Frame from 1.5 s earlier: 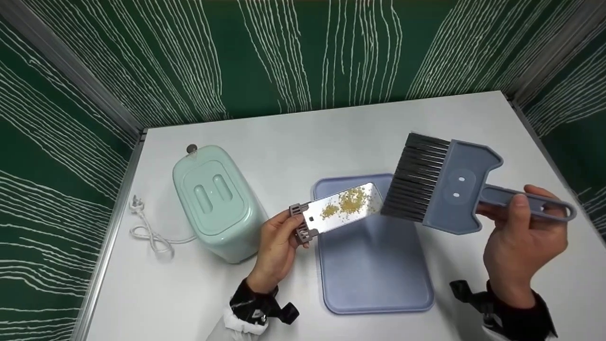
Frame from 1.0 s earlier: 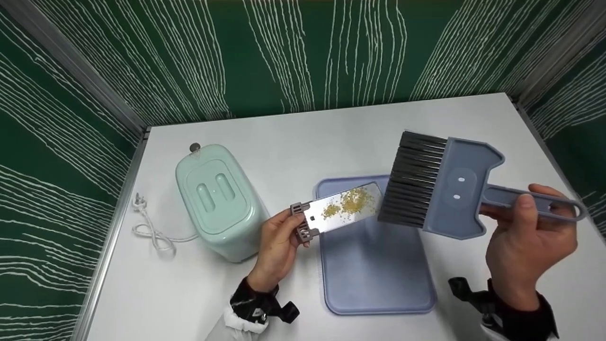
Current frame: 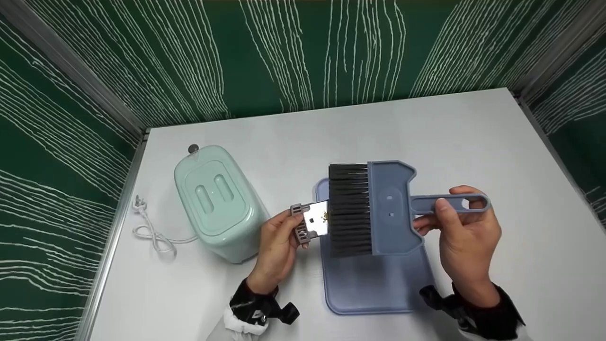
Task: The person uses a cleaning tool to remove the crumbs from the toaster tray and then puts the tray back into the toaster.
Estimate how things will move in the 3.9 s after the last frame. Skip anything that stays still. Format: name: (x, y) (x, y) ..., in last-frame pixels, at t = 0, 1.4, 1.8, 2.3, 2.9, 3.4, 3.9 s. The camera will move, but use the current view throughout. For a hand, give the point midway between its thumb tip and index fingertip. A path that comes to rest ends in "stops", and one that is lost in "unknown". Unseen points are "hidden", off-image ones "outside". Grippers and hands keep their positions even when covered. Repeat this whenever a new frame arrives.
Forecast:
metal toaster crumb tray: (319, 218) (319, 218) (326, 217) (331, 216) stops
blue hand brush with black bristles: (390, 207) (384, 209) (395, 205) (409, 201) (428, 198) (442, 196) (449, 193)
right hand: (456, 195) (443, 194) (457, 189) (472, 184) (494, 178) (511, 175) (522, 175)

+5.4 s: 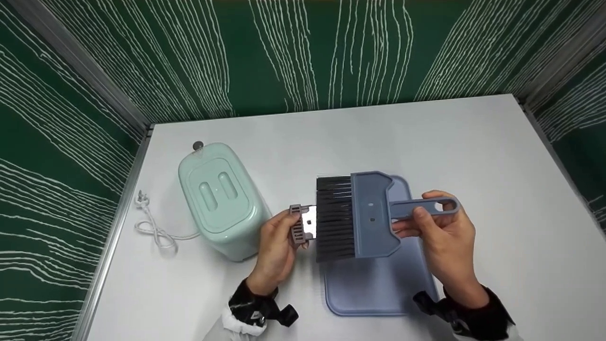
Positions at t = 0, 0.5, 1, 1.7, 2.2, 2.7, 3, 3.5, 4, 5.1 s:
metal toaster crumb tray: (310, 222) (320, 220) (330, 218) (337, 216) (338, 216) (337, 216) (337, 216) (314, 221) (309, 223) (334, 216)
blue hand brush with black bristles: (372, 214) (387, 209) (404, 204) (424, 201) (443, 198) (457, 196) (437, 199) (381, 213) (372, 220) (418, 206)
right hand: (430, 201) (447, 194) (467, 188) (491, 184) (510, 181) (526, 179) (506, 184) (443, 198) (431, 203) (482, 185)

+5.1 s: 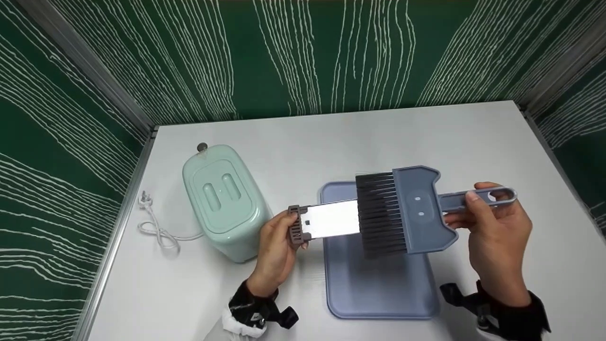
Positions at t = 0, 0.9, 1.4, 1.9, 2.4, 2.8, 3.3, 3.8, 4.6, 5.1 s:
metal toaster crumb tray: (335, 219) (338, 218) (338, 218) (333, 219) (309, 223) (310, 223) (322, 222) (332, 221) (338, 220) (337, 220)
blue hand brush with black bristles: (419, 209) (444, 209) (456, 205) (422, 204) (374, 216) (374, 221) (391, 218) (409, 215) (434, 214) (441, 216)
right hand: (483, 189) (511, 186) (528, 185) (491, 192) (434, 210) (433, 211) (454, 203) (476, 197) (501, 194) (508, 193)

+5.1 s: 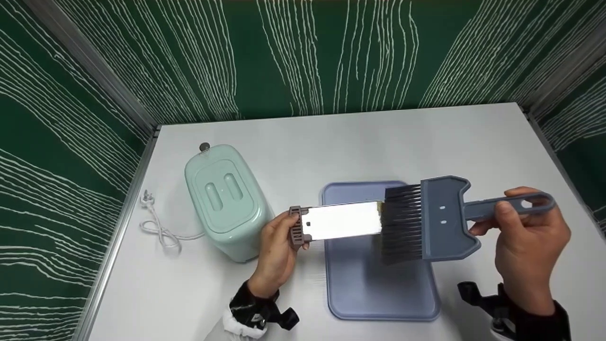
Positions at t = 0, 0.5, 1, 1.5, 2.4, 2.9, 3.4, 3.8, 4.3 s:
metal toaster crumb tray: (339, 221) (339, 220) (339, 219) (311, 224) (312, 226) (324, 224) (331, 223) (336, 222) (339, 221)
blue hand brush with black bristles: (443, 218) (451, 224) (444, 218) (375, 220) (377, 222) (393, 218) (406, 216) (416, 214) (431, 213)
right hand: (511, 196) (520, 196) (516, 195) (437, 206) (434, 207) (453, 201) (469, 196) (482, 192) (498, 191)

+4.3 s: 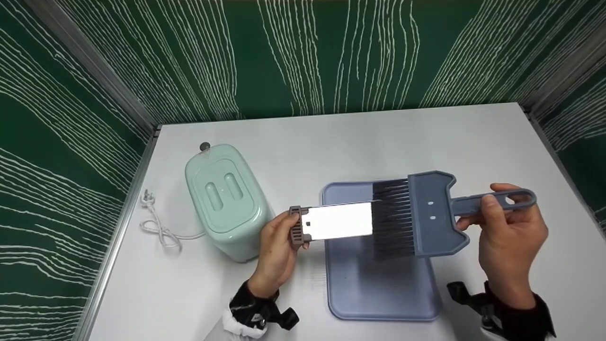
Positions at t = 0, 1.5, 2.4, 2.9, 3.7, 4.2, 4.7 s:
metal toaster crumb tray: (339, 221) (338, 219) (313, 225) (328, 221) (337, 219) stops
blue hand brush with black bristles: (432, 213) (456, 214) (377, 221) (400, 216) (431, 211) (436, 214) (440, 218)
right hand: (499, 191) (530, 196) (438, 210) (466, 203) (500, 195) (505, 195) (509, 197)

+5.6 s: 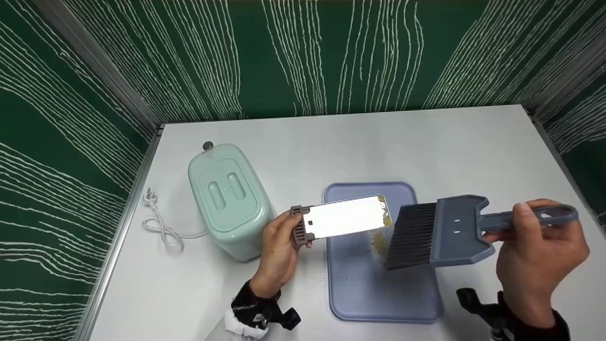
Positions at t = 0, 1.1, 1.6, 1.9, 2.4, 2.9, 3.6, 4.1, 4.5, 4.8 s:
metal toaster crumb tray: (341, 218) (311, 226) (313, 226) (320, 224) (332, 223) (339, 221) stops
blue hand brush with black bristles: (456, 229) (374, 225) (375, 223) (388, 219) (407, 216) (427, 213) (438, 215) (440, 220) (442, 224) (444, 227)
right hand: (530, 204) (436, 216) (435, 215) (449, 211) (473, 205) (496, 199) (507, 198) (508, 200) stops

